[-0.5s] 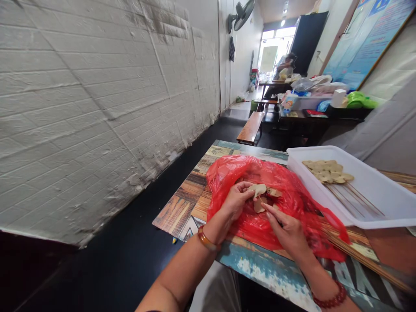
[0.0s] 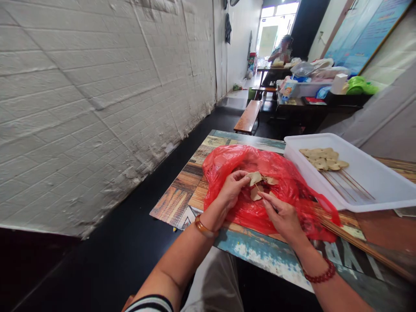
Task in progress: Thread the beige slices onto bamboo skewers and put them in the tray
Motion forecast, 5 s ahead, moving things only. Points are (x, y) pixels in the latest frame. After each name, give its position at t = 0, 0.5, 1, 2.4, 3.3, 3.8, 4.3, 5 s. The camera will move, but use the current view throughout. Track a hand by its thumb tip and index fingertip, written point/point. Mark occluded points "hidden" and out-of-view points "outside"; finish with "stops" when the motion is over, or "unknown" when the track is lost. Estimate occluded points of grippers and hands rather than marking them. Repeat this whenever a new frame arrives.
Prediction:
bamboo skewer: (259, 192) (259, 193) (259, 193) (260, 194) (262, 196) (261, 193) (261, 194) (275, 191)
beige slice: (255, 178) (254, 178) (255, 178) (254, 178) (257, 181) (257, 178) (256, 179) (270, 180)
left hand: (252, 178)/(250, 178) (251, 178)/(249, 177) (252, 178)/(250, 178) (254, 180)/(251, 179) (256, 182)/(255, 184) (255, 177)/(258, 179) (256, 179)/(255, 186) (255, 177)/(255, 179)
right hand: (264, 201)/(257, 193) (265, 201)/(257, 194) (265, 201)/(257, 194) (265, 202)/(257, 196) (265, 200)/(259, 200) (263, 199)/(259, 200) (263, 201)/(259, 203) (276, 195)/(270, 196)

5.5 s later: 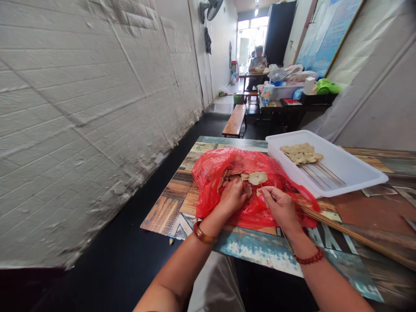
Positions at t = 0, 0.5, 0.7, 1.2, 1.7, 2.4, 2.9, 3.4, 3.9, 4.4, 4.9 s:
bamboo skewer: (262, 186) (261, 188) (258, 191) (252, 195) stops
beige slice: (258, 178) (257, 179) (252, 181) (246, 186) stops
beige slice: (247, 189) (240, 183) (235, 181) (232, 173) (233, 172) (233, 172) (233, 172) (234, 173) (237, 176) stops
left hand: (246, 194)/(246, 192) (245, 183)/(242, 184) (238, 179)/(235, 179) (236, 178)/(232, 172) (234, 175)/(231, 173) (234, 176)/(231, 175) (234, 176)/(230, 175) (235, 178)/(233, 177) (238, 179)/(235, 178) (238, 178)/(234, 177) (235, 179)/(231, 180)
right hand: (263, 190)/(259, 192) (263, 191)/(258, 193) (259, 193)/(256, 196) (253, 199)/(249, 203) (253, 200)/(249, 202) (252, 198)/(248, 199) stops

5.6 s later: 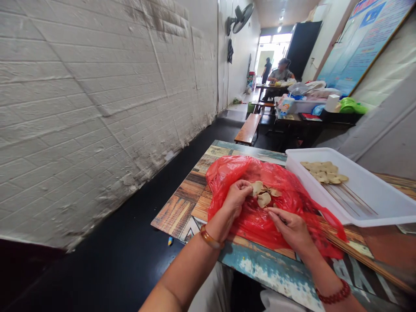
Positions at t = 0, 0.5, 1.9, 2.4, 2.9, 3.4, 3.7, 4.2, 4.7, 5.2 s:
bamboo skewer: (268, 209) (268, 208) (268, 207) (267, 206) (266, 206) (271, 209) (272, 212) (277, 222) (284, 218) (292, 206)
beige slice: (264, 199) (263, 199) (262, 199) (262, 197) (261, 195) (266, 199) (269, 204) (274, 217) (280, 210) (285, 195)
beige slice: (257, 188) (259, 187) (262, 186) (259, 186) (258, 185) (264, 188) (266, 190) (270, 207) (276, 202) (285, 188)
left hand: (255, 189)/(252, 188) (256, 188)/(252, 187) (261, 189)/(259, 188) (260, 187)/(260, 188) (259, 186)/(261, 188) (264, 192)/(265, 193) (269, 196)/(267, 198) (276, 214)/(269, 208) (274, 208)/(265, 201) (253, 210)/(254, 206)
right hand: (271, 214)/(264, 211) (271, 213)/(265, 211) (271, 211)/(267, 213) (270, 212)/(265, 214) (272, 213)/(268, 219) (274, 213)/(270, 219) (274, 215)/(270, 220) (277, 224)/(276, 232) (289, 221)/(285, 228) (296, 207)/(292, 216)

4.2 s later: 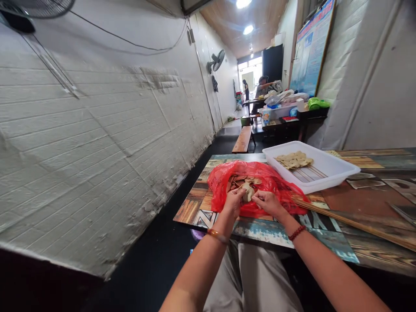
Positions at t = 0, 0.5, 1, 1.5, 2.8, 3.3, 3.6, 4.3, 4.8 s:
bamboo skewer: (253, 197) (255, 192) (259, 183) (258, 187) (268, 179) (269, 177) (270, 178) (263, 183) (263, 182)
beige slice: (250, 193) (251, 187) (253, 177) (253, 180) (265, 173) (266, 172) (266, 172) (259, 178) (258, 177)
beige slice: (246, 187) (248, 183) (252, 173) (251, 177) (263, 170) (264, 168) (264, 168) (256, 175) (255, 175)
stack of beige slices: hidden hidden hidden hidden (231, 177) (251, 188) (245, 193) stops
left hand: (247, 189)/(247, 189) (244, 185)/(243, 185) (238, 194)/(240, 192) (224, 179)/(221, 171) (225, 177)/(226, 173) (252, 196)/(250, 181) (237, 189)/(238, 184) (236, 194)/(238, 194) (239, 194)/(241, 196)
right hand: (252, 197)/(254, 204) (257, 192)/(257, 199) (260, 183)/(262, 190) (258, 186)/(258, 192) (267, 178)/(265, 183) (269, 178)/(267, 183) (270, 178)/(269, 184) (263, 183)/(264, 189) (263, 182)/(263, 188)

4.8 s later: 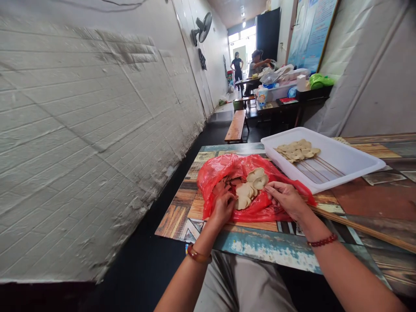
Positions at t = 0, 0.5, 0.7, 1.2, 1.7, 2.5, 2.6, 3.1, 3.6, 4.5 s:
bamboo skewer: (265, 186) (266, 186) (266, 185) (263, 187) (255, 198) stops
beige slice: (259, 180) (259, 179) (259, 179) (258, 182) (251, 193) stops
beige slice: (255, 177) (256, 175) (256, 175) (254, 177) (247, 187) stops
beige slice: hidden (241, 199) (240, 201) (239, 174) (233, 174) (231, 172) (232, 173) (234, 174) (232, 174) (232, 178)
left hand: (235, 199)/(238, 201) (233, 201)/(235, 197) (237, 203)/(237, 198) (240, 175)/(238, 174) (233, 176)/(231, 171) (232, 175)/(231, 170) (233, 175)/(232, 170) (236, 178)/(236, 169) (232, 176)/(230, 168) (233, 179)/(232, 170)
right hand: (265, 187)/(266, 193) (265, 186)/(267, 193) (265, 186)/(266, 193) (264, 189)/(263, 195) (255, 200)/(256, 206) (254, 199)/(255, 205) (254, 198)/(255, 204) (255, 197)/(255, 204) (255, 199)/(255, 204) (255, 202)/(257, 205)

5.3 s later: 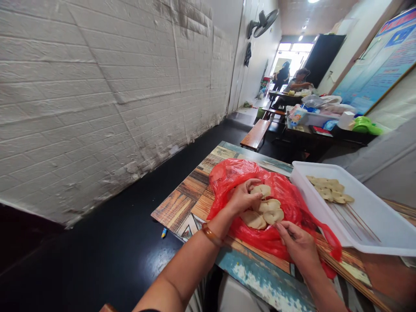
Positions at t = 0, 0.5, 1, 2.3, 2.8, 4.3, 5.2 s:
beige slice: (273, 216) (272, 215) (272, 215) hidden (272, 211) (270, 211) (267, 208)
left hand: (265, 197)/(263, 183) (263, 192)/(261, 185) (260, 190)/(259, 187) (262, 188)/(263, 190) (261, 188)/(259, 192) (267, 192)/(266, 193) (265, 190)/(264, 190)

